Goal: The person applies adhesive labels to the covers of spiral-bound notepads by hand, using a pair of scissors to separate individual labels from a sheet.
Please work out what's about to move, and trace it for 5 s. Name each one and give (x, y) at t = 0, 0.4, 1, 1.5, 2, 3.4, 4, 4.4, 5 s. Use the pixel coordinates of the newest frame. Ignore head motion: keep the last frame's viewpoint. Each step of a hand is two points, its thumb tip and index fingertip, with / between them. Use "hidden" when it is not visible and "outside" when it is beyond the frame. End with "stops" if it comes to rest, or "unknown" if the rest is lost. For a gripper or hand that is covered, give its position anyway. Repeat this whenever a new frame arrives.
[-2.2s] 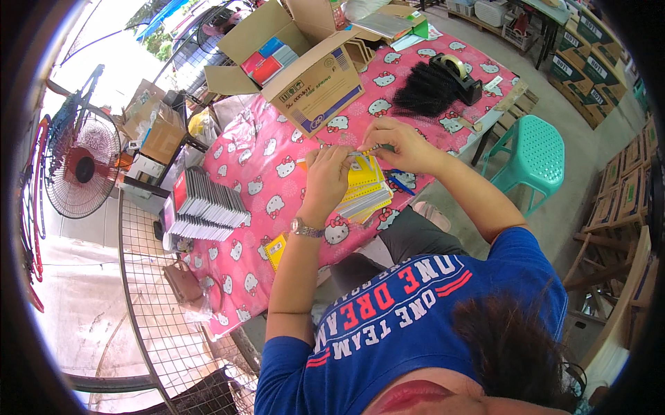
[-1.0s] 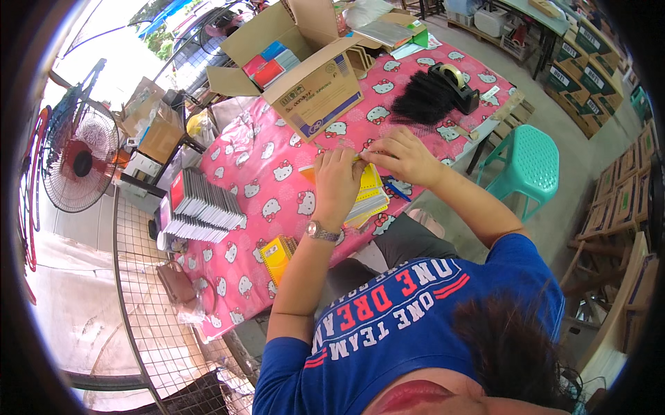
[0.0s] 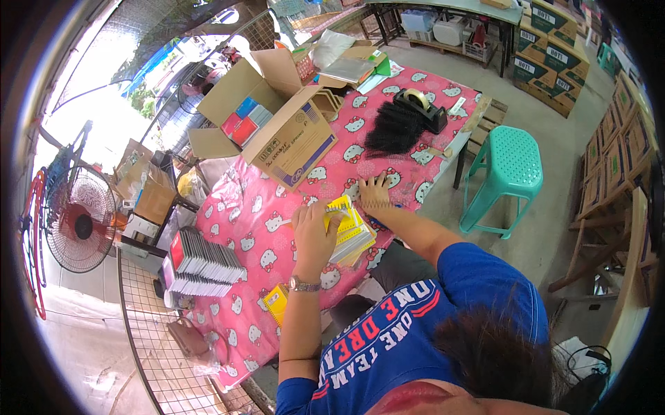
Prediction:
blue-handled pliers: (382, 218) (382, 218) (382, 218) (382, 218) (382, 218) (320, 228) (371, 181) (387, 214) (387, 214)
dark green rubber pad: hidden (334, 193) (341, 181) (325, 191) (317, 176) (380, 179) stops
yellow-orange notepad: (330, 211) (334, 213) (330, 211) (330, 209) (324, 211) (323, 200) (252, 267) (283, 304) (276, 296)
black spiral coil: (366, 205) (363, 198) (356, 202) (343, 200) (328, 200) (321, 190) (252, 264) hidden hidden
left hand: (337, 210)/(333, 201) (329, 215)/(317, 205) (340, 210)/(321, 199) (333, 211)/(314, 205) (317, 211)/(305, 206) (305, 221)/(299, 209) (248, 286)/(244, 281) (272, 278)/(269, 270) (335, 229)/(337, 219)
right hand: (364, 186)/(371, 174) (334, 194)/(320, 187) (341, 184)/(321, 186) (332, 188)/(315, 190) (316, 188)/(301, 191) (329, 242)/(315, 216) (371, 196)/(365, 174) (388, 157)/(388, 147) (370, 156)/(362, 151)

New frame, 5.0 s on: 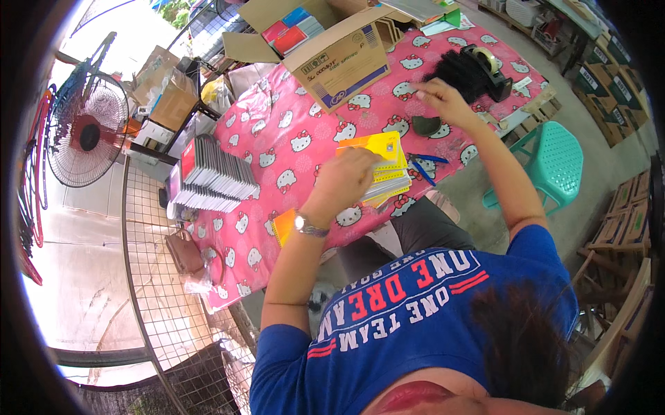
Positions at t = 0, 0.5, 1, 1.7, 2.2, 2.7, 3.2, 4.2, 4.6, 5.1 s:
blue-handled pliers: (422, 165) (422, 165) (422, 165) (422, 165) (422, 165) (422, 165) (422, 165) (422, 165) (428, 141) (363, 161)
dark green rubber pad: (425, 126) hidden hidden hidden (402, 113) (410, 129) (406, 119) (420, 131) stops
yellow-orange notepad: (372, 151) (367, 144) (367, 145) (386, 141) (376, 145) (378, 146) (374, 146) (369, 128) (360, 127) (369, 128)
black spiral coil: (420, 90) (391, 131) (397, 128) (438, 135) (422, 146) (410, 139) (402, 143) (361, 114) (353, 116) (363, 117)
left hand: (370, 167)/(375, 157) (372, 141)/(368, 132) (379, 138)/(373, 130) (380, 143)/(378, 131) (381, 152)/(366, 140) (384, 148)/(365, 133) (376, 146)/(358, 134) (344, 134)/(339, 127) (339, 136)/(335, 129) (342, 144)/(339, 131)
right hand: (422, 99)/(415, 92) (399, 131)/(388, 122) (402, 138)/(390, 124) (410, 113)/(421, 108) (389, 111)/(379, 116) (392, 126)/(378, 128) (389, 119)/(377, 127) (410, 144)/(418, 123) (424, 160)/(433, 134) (370, 179)/(364, 143)

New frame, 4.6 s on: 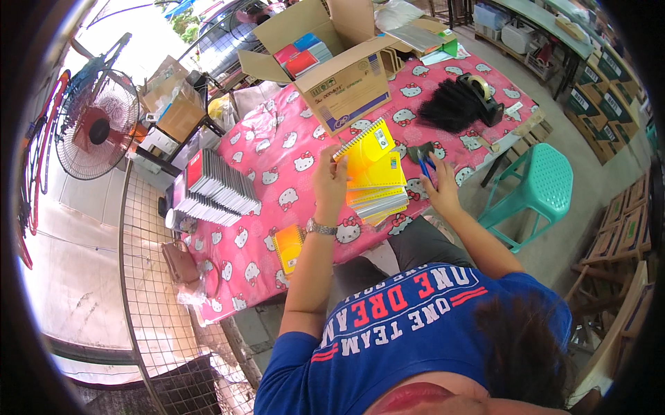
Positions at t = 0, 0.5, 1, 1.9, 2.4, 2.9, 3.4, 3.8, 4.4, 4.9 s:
blue-handled pliers: (425, 163) (367, 176) (398, 156) (423, 183) stops
dark green rubber pad: (419, 151) (419, 151) (419, 151) (419, 151) (419, 151) (411, 145) (404, 138) (398, 132) (390, 136) (376, 138)
yellow-orange notepad: (365, 146) (372, 148) (311, 164) (287, 242) stops
yellow-orange notepad: (376, 173) (376, 173) (376, 173) (378, 169) (369, 161) (371, 161) (379, 162) (371, 167) (378, 164) (373, 162)
black spiral coil: (357, 137) (366, 139) (294, 160) hidden hidden hidden hidden hidden hidden hidden
black spiral coil: hidden hidden hidden hidden (402, 142) (399, 150) (422, 156) (414, 159) (403, 162) (381, 153)
left hand: (344, 155)/(340, 149) (345, 163)/(344, 151) (293, 190)/(291, 187) (383, 190)/(386, 179) (375, 158)/(373, 148) (376, 159)/(374, 147) (383, 160)/(379, 150) (373, 169)/(362, 157) (378, 164)/(365, 151) (359, 163)/(348, 153)
right hand: (420, 181)/(430, 157) (372, 195)/(368, 160) (401, 169)/(399, 149) (440, 119)/(437, 113) (402, 149)/(394, 139) (404, 159)/(395, 142) (405, 146)/(411, 136) (405, 126)/(379, 125) (394, 149)/(374, 149) (380, 126)/(353, 133)

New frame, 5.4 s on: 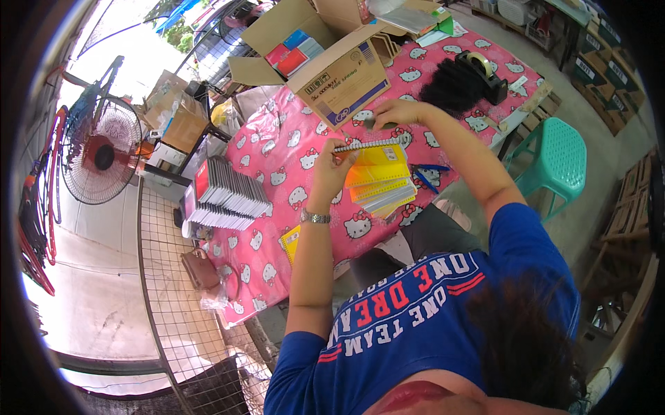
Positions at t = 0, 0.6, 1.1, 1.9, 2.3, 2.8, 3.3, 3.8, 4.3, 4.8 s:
blue-handled pliers: (425, 174) (411, 147) (360, 175) (434, 171) stops
dark green rubber pad: (378, 123) (410, 143) (410, 143) (410, 143) (410, 143) (410, 143) (404, 146) (400, 147) (394, 131) (380, 132)
yellow-orange notepad: (372, 156) (361, 146) (361, 142) (302, 244) (296, 239) stops
yellow-orange notepad: hidden (380, 166) (380, 166) (380, 166) (373, 166) (366, 156) (370, 157) (367, 157) (375, 157) (376, 157)
black spiral coil: (369, 144) (357, 134) (355, 136) hidden hidden hidden hidden hidden hidden hidden
black spiral coil: hidden hidden hidden hidden (421, 104) (391, 139) (397, 142) (407, 147) (406, 151) (397, 151)
left hand: (356, 154)/(346, 148) (345, 155)/(340, 151) (342, 167)/(338, 156) (304, 201)/(298, 189) (381, 189)/(385, 179) (373, 151)/(368, 142) (384, 149)/(379, 137) (374, 154)/(371, 148) (385, 159)/(370, 147) (379, 158)/(363, 145)
right hand: (377, 132)/(372, 127) (418, 159)/(428, 130) (367, 193)/(361, 162) (432, 119)/(434, 115) (421, 114)/(412, 106) (393, 142)/(384, 134) (393, 141)/(379, 121) (400, 148)/(404, 130) (408, 117)/(371, 123) (397, 131)/(365, 125)

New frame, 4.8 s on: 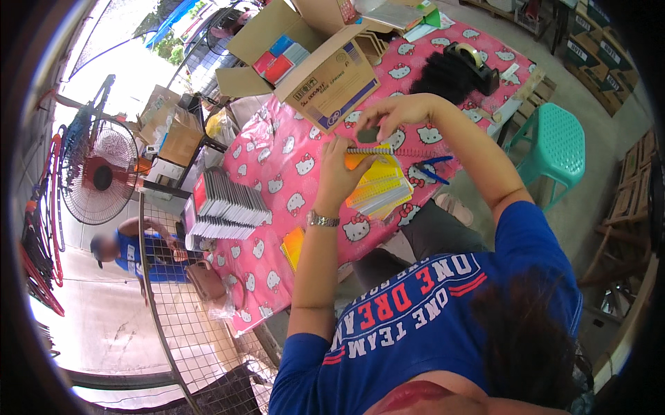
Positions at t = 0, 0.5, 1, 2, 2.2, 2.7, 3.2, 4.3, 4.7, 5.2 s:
blue-handled pliers: (431, 168) (431, 168) (431, 168) (355, 176) (363, 189) (426, 174) stops
dark green rubber pad: (368, 134) (361, 127) (413, 136) (413, 136) (413, 136) (413, 136) (413, 136) hidden hidden hidden
yellow-orange notepad: (368, 158) (363, 157) (363, 146) (366, 141) (353, 143) (298, 253) stops
black spiral coil: (389, 151) (364, 147) (355, 132) (358, 134) (347, 138) hidden hidden hidden hidden hidden
black spiral coil: hidden hidden hidden hidden hidden hidden hidden (399, 142) (396, 146) (405, 158)
left hand: (371, 158)/(354, 147) (352, 158)/(341, 149) (337, 156)/(332, 149) (340, 167)/(340, 156) (335, 169)/(334, 164) (293, 270)/(285, 270) (358, 198)/(351, 187) (370, 160)/(368, 152) (372, 161)/(368, 150) (377, 164)/(371, 155)
right hand: (386, 132)/(353, 127) (375, 113)/(345, 122) (419, 169)/(419, 142) (367, 187)/(358, 158) (360, 183)/(351, 176) (427, 159)/(423, 145) (431, 111)/(429, 104) (397, 147)/(386, 143) (397, 150)/(383, 143) (388, 152)/(383, 143)

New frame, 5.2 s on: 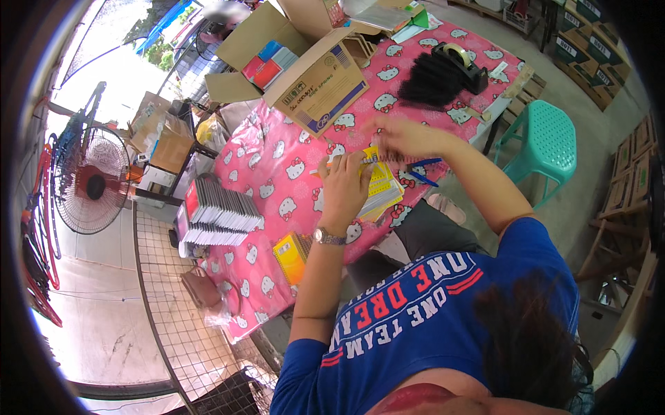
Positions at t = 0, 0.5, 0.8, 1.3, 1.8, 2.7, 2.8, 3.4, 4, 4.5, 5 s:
blue-handled pliers: (420, 170) (420, 170) (420, 170) (420, 170) (420, 170) (420, 170) (420, 170) (418, 175) (343, 209) (354, 214) (415, 169)
dark green rubber pad: hidden (382, 133) (372, 144) (363, 129) (357, 140) (383, 143) (385, 142) (396, 139) stops
yellow-orange notepad: (355, 163) (358, 168) (360, 163) (356, 165) (354, 161) (358, 158) (356, 160) (324, 153) (345, 167) (343, 169) (279, 257)
black spiral coil: (397, 159) (393, 160) (394, 153) (378, 156) (368, 152) (361, 151) (361, 152) (321, 146) (348, 154) (343, 165) (267, 256)
left hand: (369, 166)/(362, 157) (365, 169)/(349, 161) (367, 162)/(351, 153) (346, 168)/(336, 158) (348, 163)/(336, 154) (350, 171)/(342, 168) (349, 173)/(342, 168) (316, 170)/(311, 166) (336, 190)/(332, 181) (335, 191)/(328, 182) (268, 274)/(262, 269)
right hand: (380, 154)/(374, 145) (380, 124)/(355, 124) (380, 141)/(362, 146) (364, 142)/(348, 141) (359, 144)/(341, 144) (382, 130)/(376, 128) (378, 130)/(374, 130) (423, 186)/(421, 166) (367, 214)/(348, 186) (362, 214)/(352, 201) (425, 175)/(418, 159)

